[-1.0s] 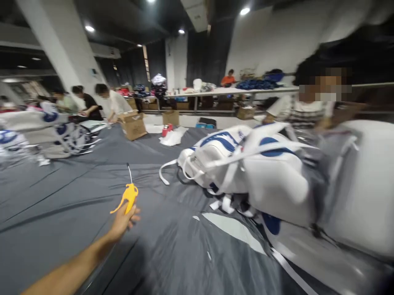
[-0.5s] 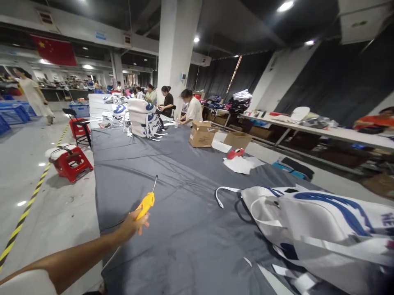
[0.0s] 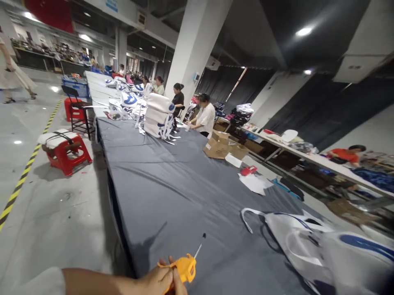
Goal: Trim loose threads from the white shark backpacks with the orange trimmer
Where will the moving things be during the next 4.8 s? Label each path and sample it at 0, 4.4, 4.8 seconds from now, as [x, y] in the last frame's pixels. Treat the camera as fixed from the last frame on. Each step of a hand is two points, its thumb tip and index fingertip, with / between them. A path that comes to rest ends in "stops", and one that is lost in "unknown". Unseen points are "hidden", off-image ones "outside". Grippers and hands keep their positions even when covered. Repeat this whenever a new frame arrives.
orange trimmer tool with metal nozzle: [183, 269] [156, 147] [149, 143]
white shark backpack: [159, 103] [159, 103] [168, 122]
left hand: [180, 278]/[181, 282] [119, 108]/[121, 111] [145, 115]/[148, 116]
right hand: [165, 252]/[157, 247] [158, 144]/[163, 147] [152, 118]/[154, 119]

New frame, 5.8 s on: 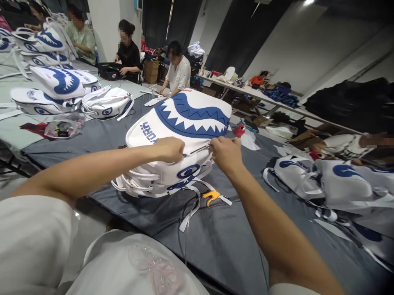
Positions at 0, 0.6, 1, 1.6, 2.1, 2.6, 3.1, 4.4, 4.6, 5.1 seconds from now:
white shark backpack: [182, 127] [179, 129] [172, 126] [171, 122] [181, 124] [194, 128] [192, 130] [187, 133] stops
left hand: [180, 157]/[178, 157] [163, 159]/[162, 163] [166, 155]/[164, 160] [168, 162]/[162, 167] [170, 154]/[166, 158] [169, 157]/[162, 161] [168, 165]/[163, 168] [171, 171]/[169, 175] [171, 167]/[169, 171] [131, 140]/[129, 143]
right hand: [211, 146]/[210, 146] [177, 164]/[179, 163] [181, 161]/[179, 161] [175, 165]/[176, 167] [177, 154]/[177, 159] [179, 161]/[181, 164] [175, 173]/[178, 154] [174, 173]/[173, 172] [175, 166]/[174, 173] [190, 165]/[185, 153]

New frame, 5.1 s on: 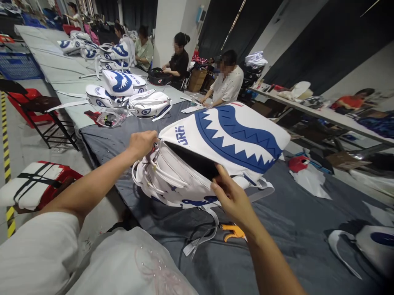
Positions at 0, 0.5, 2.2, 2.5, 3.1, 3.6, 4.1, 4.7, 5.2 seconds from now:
white shark backpack: [219, 147] [212, 139] hidden [268, 289] outside stops
white shark backpack: [175, 193] [175, 193] [175, 193] [175, 193] [196, 156] stops
right hand: [213, 182]/[211, 167] [194, 164]/[201, 146] unknown

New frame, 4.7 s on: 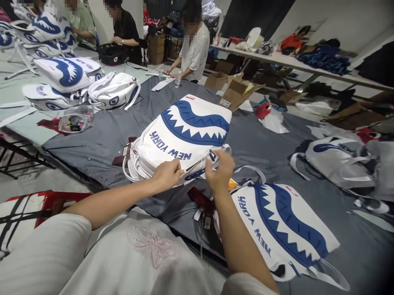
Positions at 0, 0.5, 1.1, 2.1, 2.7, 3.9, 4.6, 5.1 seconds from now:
white shark backpack: [185, 137] [185, 137] [184, 138] [169, 133] [173, 124] [286, 202] [234, 191] [234, 191]
white shark backpack: hidden hidden hidden [140, 154] [140, 154] [140, 154] [170, 152] [166, 153]
left hand: [181, 170]/[180, 172] [177, 168]/[178, 162] [174, 167]/[175, 162] [144, 144]/[145, 143] [165, 134]/[159, 119] [187, 179]/[193, 178] [135, 167]/[131, 155] [136, 164]/[126, 159]
right hand: [205, 159]/[208, 152] [198, 168]/[193, 168] [187, 169]/[187, 170] [197, 160]/[183, 152] [229, 120]/[226, 120] [280, 225]/[278, 224] [178, 183]/[179, 182] [178, 182]/[174, 183]

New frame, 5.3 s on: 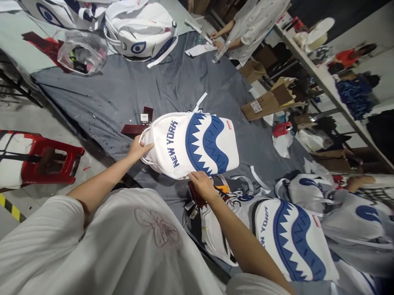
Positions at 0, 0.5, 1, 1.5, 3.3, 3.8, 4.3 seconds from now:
white shark backpack: [192, 146] [194, 154] [195, 153] [198, 151] [246, 186] [267, 203] [293, 224]
left hand: [153, 146]/[144, 136] [152, 134]/[145, 130] [155, 147]/[153, 139] [152, 150]/[150, 141] [173, 160]/[169, 142] unknown
right hand: [193, 178]/[189, 178] [171, 174]/[168, 176] [167, 121]/[167, 124] [167, 119]/[168, 124] [250, 201]/[249, 201] unknown

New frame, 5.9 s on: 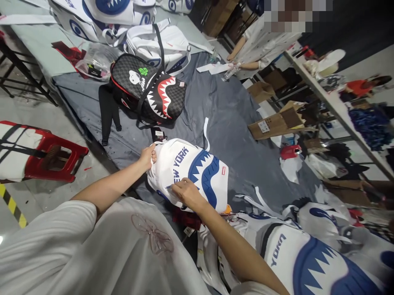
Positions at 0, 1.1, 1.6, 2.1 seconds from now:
white shark backpack: [190, 175] [196, 188] [190, 180] [192, 182]
left hand: [158, 142]/[152, 150] [173, 157]/[166, 165] unknown
right hand: [174, 190]/[172, 190] [186, 151]/[182, 152] [166, 185]/[161, 179] [167, 187]/[161, 187]

